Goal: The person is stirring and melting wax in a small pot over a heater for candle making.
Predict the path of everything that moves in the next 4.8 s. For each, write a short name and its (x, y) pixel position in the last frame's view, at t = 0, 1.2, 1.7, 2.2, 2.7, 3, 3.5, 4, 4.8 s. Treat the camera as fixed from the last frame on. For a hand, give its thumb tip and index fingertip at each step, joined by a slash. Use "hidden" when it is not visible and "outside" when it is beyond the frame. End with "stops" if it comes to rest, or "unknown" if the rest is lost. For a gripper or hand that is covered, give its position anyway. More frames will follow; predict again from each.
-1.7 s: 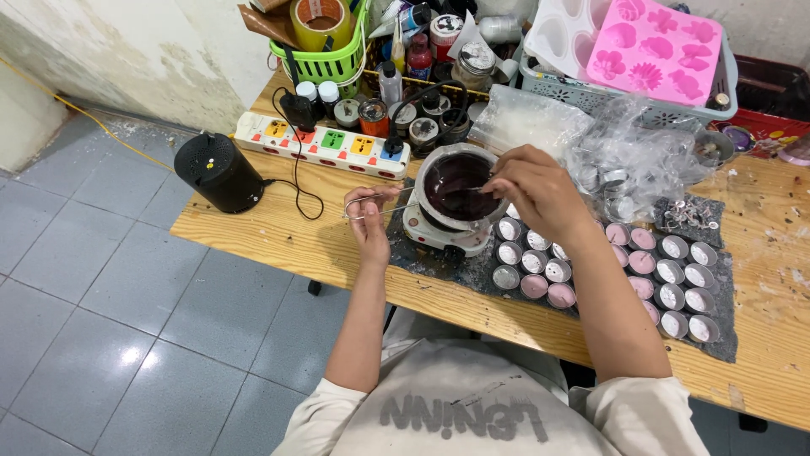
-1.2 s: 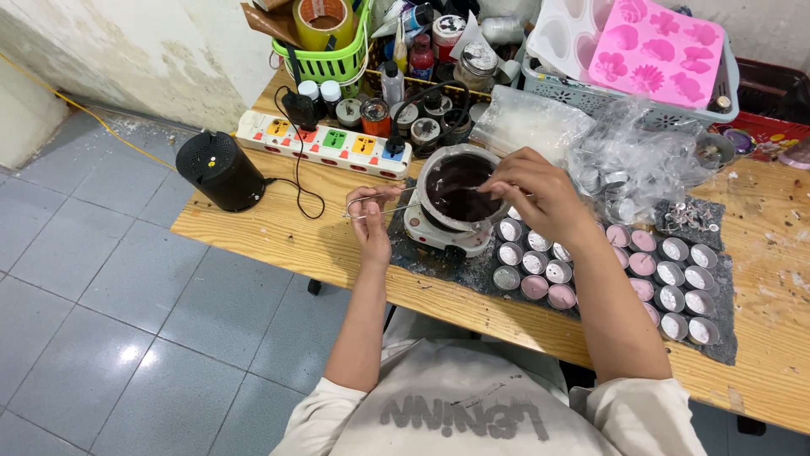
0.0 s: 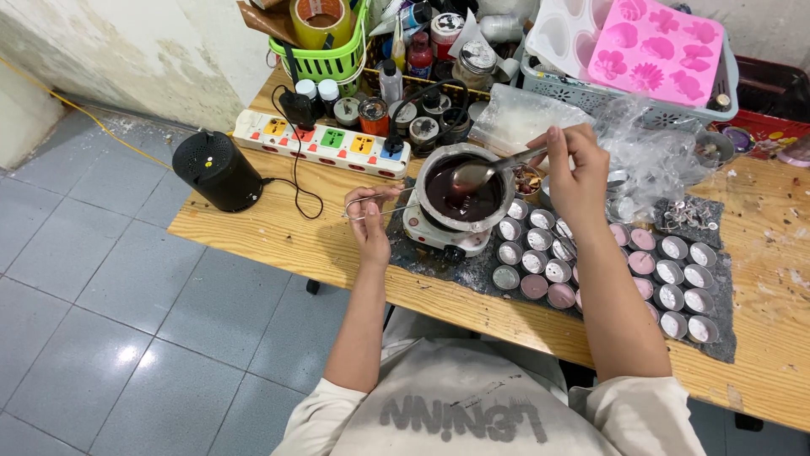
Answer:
metal spoon: (501, 165) (512, 195) (498, 204) (503, 195) (505, 190) (504, 193) (507, 194) (512, 184) (506, 194)
right hand: (549, 129)/(532, 140) (526, 184)/(521, 182) (542, 180)/(522, 191) (560, 174)/(539, 183) (563, 176)/(546, 183) (539, 180)/(528, 184) (556, 171)/(535, 181) (572, 174)/(553, 181) (558, 167)/(536, 180)

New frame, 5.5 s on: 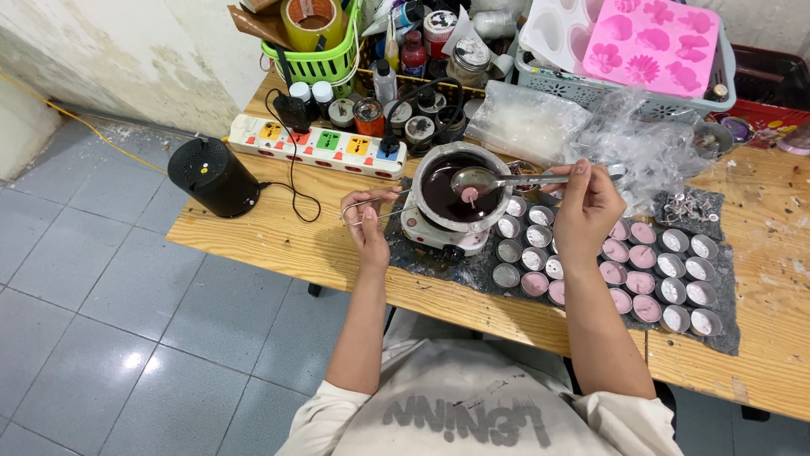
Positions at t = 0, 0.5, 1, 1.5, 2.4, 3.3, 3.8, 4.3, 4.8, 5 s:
metal spoon: (514, 181) (507, 204) (511, 210) (510, 210) (510, 209) (508, 186) (504, 199) (501, 199) (505, 186) (507, 175)
right hand: (581, 164)/(557, 171) (560, 184)/(542, 195) (561, 199)/(546, 207) (559, 203)/(546, 210) (567, 206)/(550, 213) (571, 170)/(548, 179) (529, 190)/(522, 196) (529, 174)/(516, 189) (561, 160)/(538, 174) (552, 167)/(537, 176)

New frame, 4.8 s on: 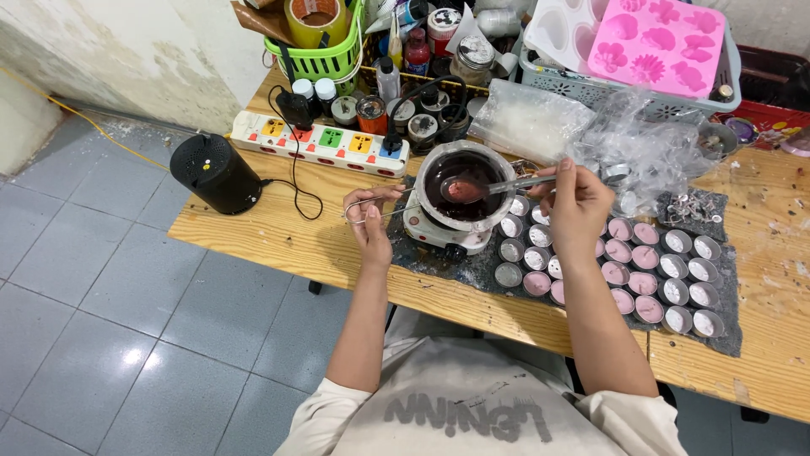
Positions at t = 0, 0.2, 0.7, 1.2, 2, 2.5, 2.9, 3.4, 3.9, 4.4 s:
right hand: (566, 160)/(543, 174) (557, 167)/(542, 176) (545, 169)/(524, 184) (566, 163)/(543, 175) (535, 173)/(528, 179) (544, 168)/(524, 173) (563, 168)/(544, 171) (556, 172)/(539, 176) (537, 178)/(527, 180) (536, 173)/(521, 179)

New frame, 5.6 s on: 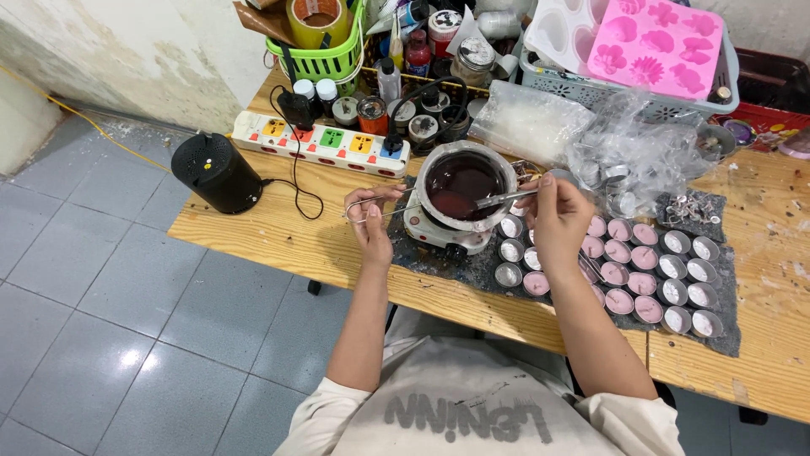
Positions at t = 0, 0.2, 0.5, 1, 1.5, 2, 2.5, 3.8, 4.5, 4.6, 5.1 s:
metal spoon: (501, 199) (501, 196) (512, 179) (507, 202) (509, 198) (515, 202) (520, 204) (531, 203) (510, 203) (515, 200) (522, 193)
right hand: (546, 177)/(526, 188) (554, 171)/(532, 184) (561, 172)/(547, 174) (545, 182)/(526, 193) (566, 174)/(545, 185) (574, 185)/(554, 194) (575, 194)/(556, 202) (609, 209)/(584, 206) (548, 187)/(533, 198) (570, 178)/(550, 190) (595, 170)/(574, 179)

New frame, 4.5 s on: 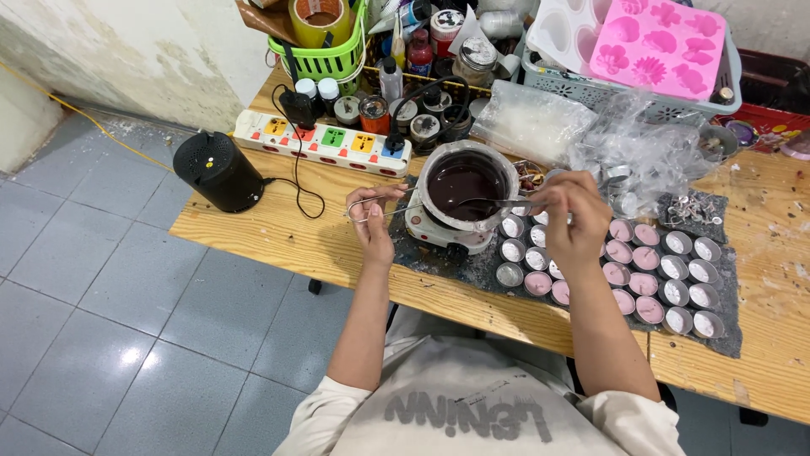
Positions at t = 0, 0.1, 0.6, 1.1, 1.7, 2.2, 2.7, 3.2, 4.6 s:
metal spoon: (511, 203) (516, 200) (524, 193) (523, 204) (522, 213) (523, 213) (523, 213) (524, 191) (710, 213)
left hand: (376, 204)/(375, 193) (377, 204)/(375, 193) (376, 204)/(373, 193) (377, 203)/(375, 193) (376, 203)/(375, 193) (376, 202)/(375, 193) (377, 203)/(376, 193) (377, 202)/(376, 192) (394, 204)/(382, 188)
right hand: (550, 187)/(535, 198) (572, 178)/(552, 190) (597, 170)/(576, 179) (588, 202)/(564, 203) (577, 230)/(562, 222) (576, 230)/(562, 223) (580, 229)/(563, 221) (595, 174)/(572, 184) (787, 249)/(763, 239)

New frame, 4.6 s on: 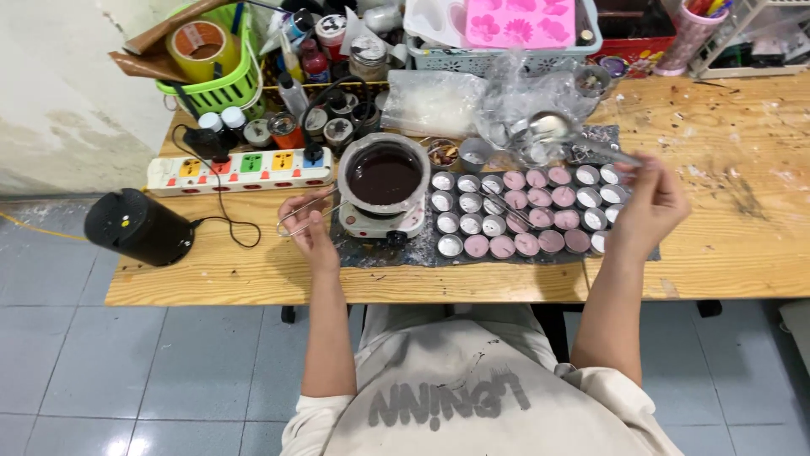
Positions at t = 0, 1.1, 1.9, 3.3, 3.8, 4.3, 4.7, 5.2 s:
metal spoon: (592, 144) (511, 143) (421, 175) stops
metal tweezers: (509, 209) (509, 209) (508, 207) hidden (525, 124) (401, 172) (435, 151) (419, 164)
right hand: (651, 157)/(634, 154) (573, 150)/(559, 148) (509, 199)/(518, 189) (531, 163)/(537, 157) (519, 133)/(525, 123) (400, 176)/(400, 164) (423, 162)/(425, 151) (415, 161)/(415, 153)

